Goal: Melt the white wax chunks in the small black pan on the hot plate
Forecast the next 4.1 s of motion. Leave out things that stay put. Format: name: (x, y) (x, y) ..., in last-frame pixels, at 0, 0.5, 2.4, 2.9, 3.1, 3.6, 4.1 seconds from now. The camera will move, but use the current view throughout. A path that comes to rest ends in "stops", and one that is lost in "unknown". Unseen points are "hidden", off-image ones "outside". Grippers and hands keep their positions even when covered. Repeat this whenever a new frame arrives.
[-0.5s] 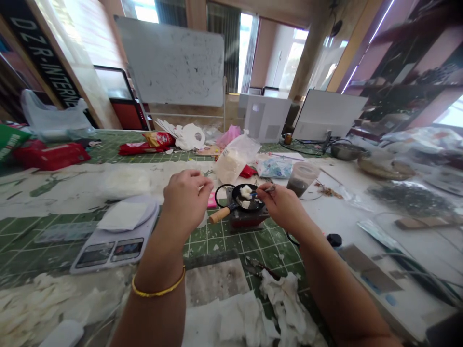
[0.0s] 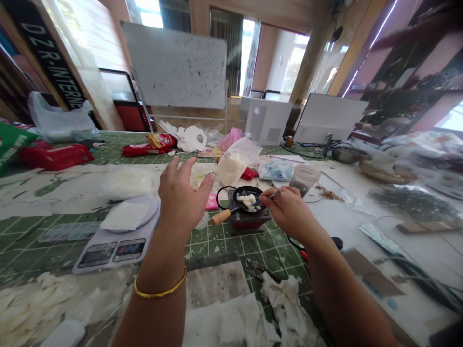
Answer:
black smartphone: hidden hidden hidden hidden hidden (148, 305) (181, 332)

